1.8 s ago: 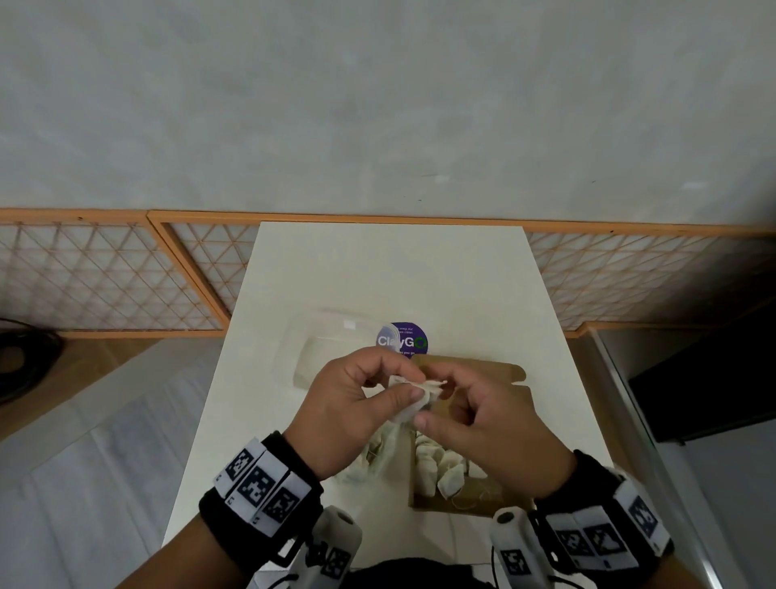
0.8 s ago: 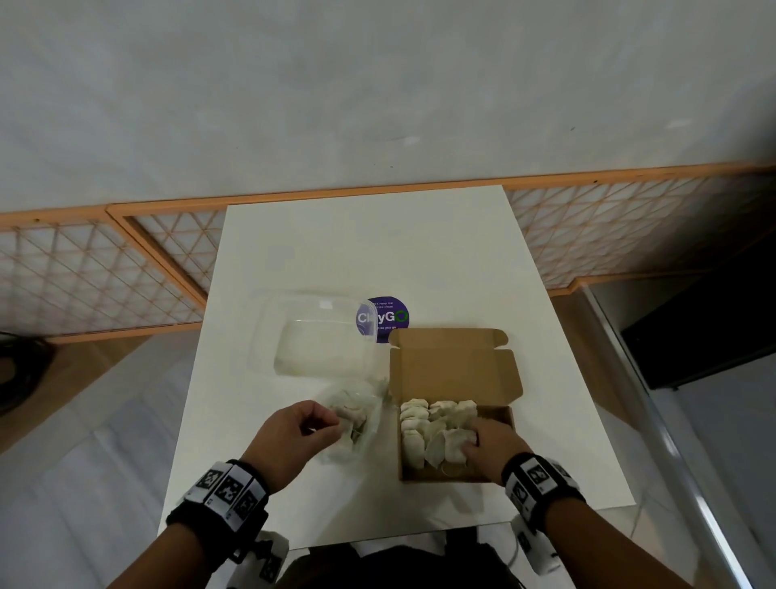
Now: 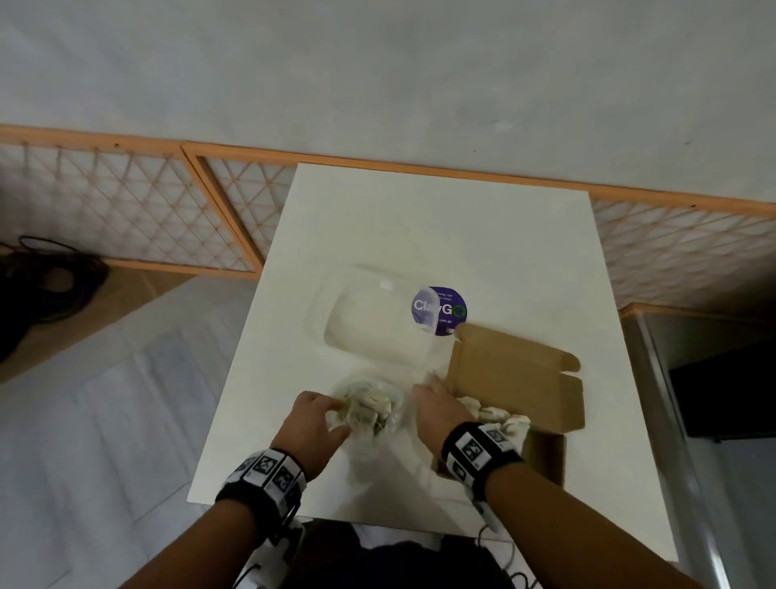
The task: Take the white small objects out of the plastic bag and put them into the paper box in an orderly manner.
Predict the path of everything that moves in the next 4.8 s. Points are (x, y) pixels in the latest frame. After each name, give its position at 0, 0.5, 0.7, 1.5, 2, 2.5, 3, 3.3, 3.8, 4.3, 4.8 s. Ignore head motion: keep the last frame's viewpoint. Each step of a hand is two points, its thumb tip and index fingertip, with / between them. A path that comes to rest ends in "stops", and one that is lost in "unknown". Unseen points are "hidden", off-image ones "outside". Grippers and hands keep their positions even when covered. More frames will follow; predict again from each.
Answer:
white tea bag: hidden hidden (439, 381) (475, 370) (445, 328) (455, 378) (479, 395) (426, 360) (333, 385) (332, 386) (412, 438)
clear plastic bag: (369, 410) (367, 408) (374, 409) (397, 428) (397, 428) (397, 428) (397, 428) (397, 428) (358, 417) (381, 419) (381, 419)
left hand: (346, 427)/(340, 404) (351, 421)/(344, 401) (355, 415)/(351, 395) (466, 362)/(474, 353) (442, 341)/(442, 324) (447, 366)/(466, 372) (476, 390)/(491, 394) (426, 361)/(425, 366) (332, 368)/(327, 369) (330, 371)/(339, 363) (424, 416)/(432, 413)
right hand: (424, 408)/(418, 397) (423, 394)/(426, 398) (447, 381)/(446, 378) (508, 339)/(509, 333) (514, 335)/(506, 332) (494, 334)/(484, 329) (497, 310)/(493, 305) (428, 370)/(431, 372) (358, 416)/(381, 430) (388, 400)/(392, 407) (444, 401)/(448, 412)

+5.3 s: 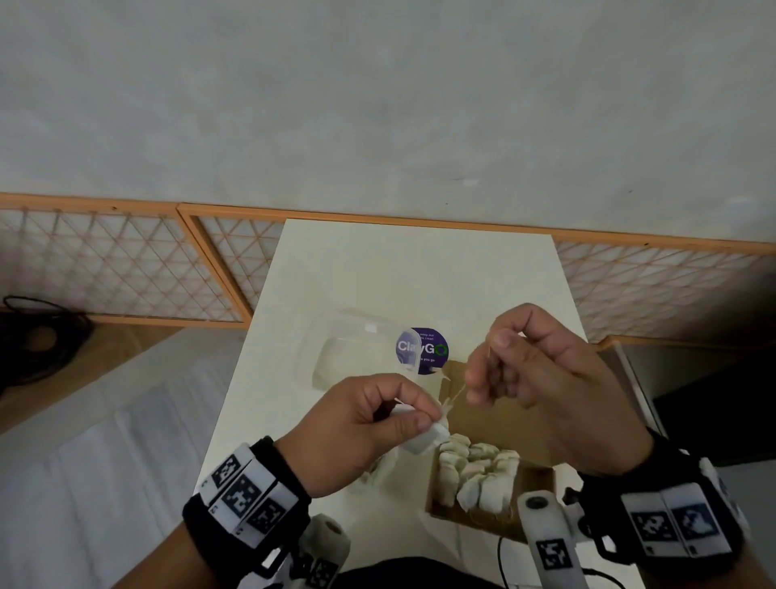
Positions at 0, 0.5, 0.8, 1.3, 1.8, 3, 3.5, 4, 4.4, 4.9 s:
white tea bag: (423, 434) (421, 421) (421, 397) (438, 420) (474, 442) (462, 405) (501, 504) (469, 485) (463, 503) (459, 506)
clear plastic bag: (380, 465) (380, 465) (369, 447) hidden hidden hidden (392, 459) (349, 433) (342, 434) (335, 432)
left hand: (427, 413)/(433, 409) (387, 421)/(394, 424) (365, 451)/(371, 458) (458, 456)/(468, 453) (473, 446)/(486, 450) (478, 393)/(474, 389) (402, 439)/(399, 442) (363, 448)/(361, 454) (360, 458)/(360, 458) (340, 454)/(348, 457)
right hand: (504, 339)/(495, 355) (492, 321)/(479, 335) (458, 340)/(448, 358) (502, 335)/(490, 353) (534, 325)/(528, 310) (471, 407)/(478, 416) (515, 501)/(519, 508) (477, 481)/(476, 491) (478, 500)/(490, 514) (498, 494)/(509, 511)

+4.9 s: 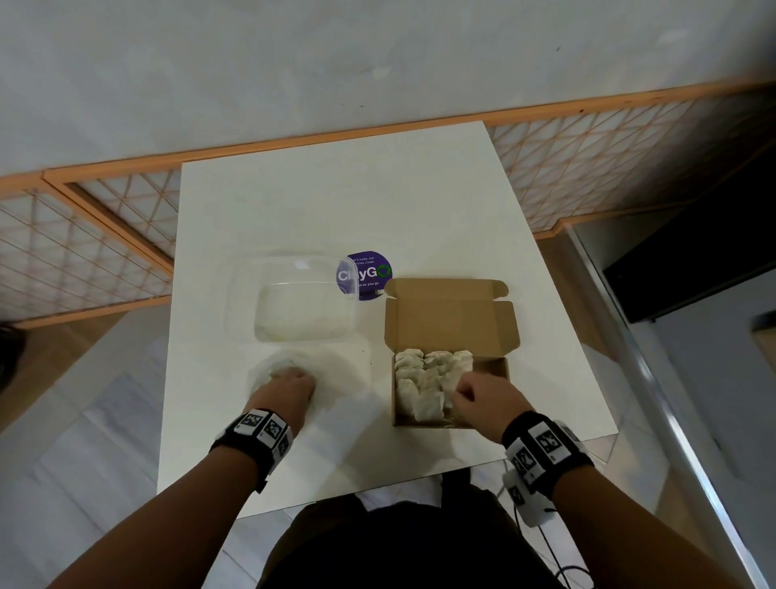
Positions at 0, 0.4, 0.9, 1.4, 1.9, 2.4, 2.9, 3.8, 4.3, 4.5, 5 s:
white tea bag: hidden hidden hidden hidden (333, 374) (352, 365) (371, 372) (321, 376) (310, 361) (306, 370) (328, 377)
clear plastic bag: (287, 378) (313, 387) (326, 396) (320, 400) (330, 403) (329, 396) (320, 404) (301, 412) stops
left hand: (298, 397)/(308, 398) (323, 402)/(321, 407) (314, 401)/(315, 387) (300, 408)/(319, 386) (320, 405)/(317, 373) (328, 399)/(323, 387) (324, 382)/(311, 390) (305, 351)/(311, 365) (296, 373)/(296, 366) (290, 370)/(289, 348) (290, 380)/(287, 385)
right hand: (453, 394)/(466, 406) (433, 436)/(438, 427) (399, 414)/(403, 410) (325, 408)/(322, 391) (332, 384)/(352, 393) (362, 361)/(374, 376) (374, 373)/(379, 373) (315, 367)/(309, 361) (328, 343)/(312, 350) (313, 345)/(304, 357) (320, 362)/(322, 369)

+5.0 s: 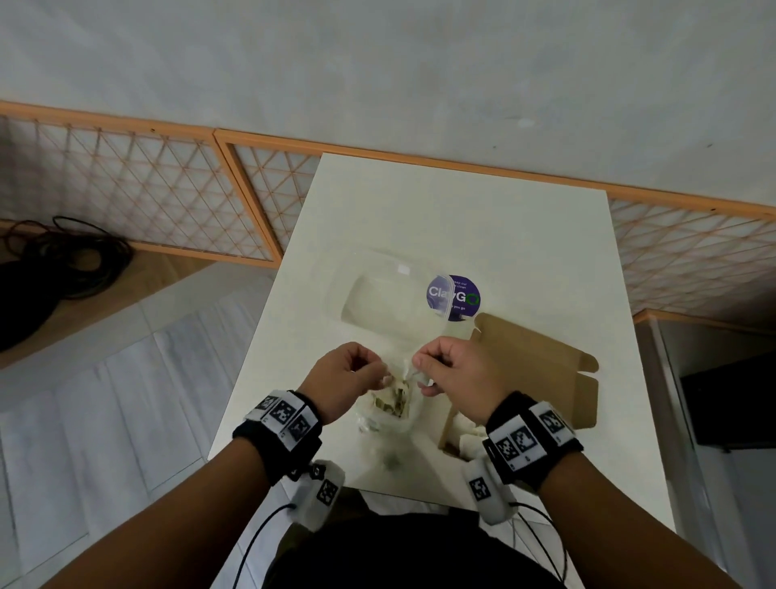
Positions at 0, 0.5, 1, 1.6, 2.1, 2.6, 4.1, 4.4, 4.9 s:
white tea bag: (420, 375) (445, 407) (462, 390) (465, 380) (474, 380) (501, 383) (516, 451) (521, 435) (521, 435)
left hand: (384, 366)/(378, 369) (388, 470)/(397, 455) (412, 461)/(411, 459) (453, 377)/(458, 370) (471, 372)/(467, 371) (494, 386)/(483, 385) (412, 394)/(403, 397) (402, 388)/(396, 395) (381, 378)/(380, 374)
right hand: (416, 359)/(417, 366) (444, 391)/(441, 402) (474, 391)/(463, 378) (478, 378)/(467, 378) (495, 373)/(482, 373) (508, 383)/(500, 379) (524, 440)/(526, 431) (477, 453)/(488, 476) (481, 434)/(474, 440)

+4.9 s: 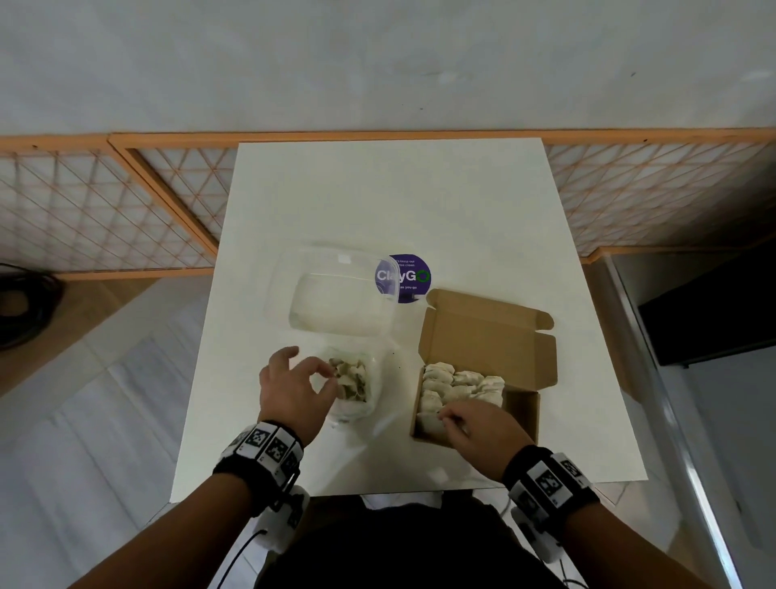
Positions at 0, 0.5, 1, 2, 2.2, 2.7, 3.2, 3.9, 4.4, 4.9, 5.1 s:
white tea bag: hidden hidden (349, 372) (370, 335) (374, 336) (334, 359) (340, 372) (361, 341) (400, 343) (374, 345) (391, 344)
clear plastic bag: (349, 384) (342, 389) (341, 387) (362, 394) stops
left hand: (334, 382)/(332, 378) (343, 401)/(340, 367) (339, 393)/(332, 360) (378, 331)/(385, 312) (372, 330)/(381, 318) (343, 330)/(339, 354) (355, 335)/(351, 351) (365, 349)/(362, 348) (327, 299)/(318, 298) (362, 362)/(408, 323) (391, 344)/(398, 351)
right hand: (445, 417)/(440, 424) (352, 392)/(365, 381) (363, 366)/(368, 376) (389, 289)/(393, 314) (400, 274)/(408, 301) (426, 276)/(422, 270) (360, 350)/(376, 365) (400, 304)/(401, 324) (401, 286)/(396, 305) (390, 250)/(367, 267) (400, 236)/(373, 249)

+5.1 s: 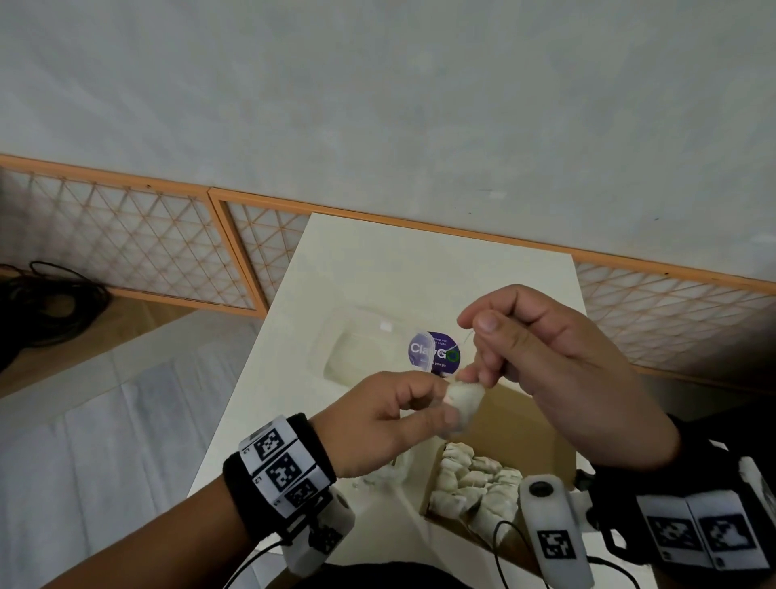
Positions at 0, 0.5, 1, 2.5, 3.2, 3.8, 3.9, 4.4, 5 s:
white tea bag: (461, 404) (462, 401) (449, 389) (524, 452) (450, 499) stops
white tea bag: hidden hidden hidden hidden hidden hidden hidden (384, 448) (396, 427)
clear plastic bag: (387, 470) (387, 470) (387, 470) (387, 470) (387, 442) (379, 447) (376, 449) (380, 462) (364, 470)
left hand: (449, 407)/(450, 415) (450, 395)/(432, 416) (443, 398)/(442, 374) (509, 432)/(505, 416) (379, 447)/(376, 446) (373, 450)/(375, 450) (369, 453)/(372, 447) (387, 439)/(380, 454) (381, 413)/(390, 432)
right hand: (489, 323)/(462, 327) (500, 333)/(488, 321) (470, 386)/(463, 392) (514, 460)/(512, 472) (453, 503)/(456, 497) (444, 474)/(448, 469) (433, 469)/(436, 465) (421, 461)/(422, 451) (410, 423)/(407, 424)

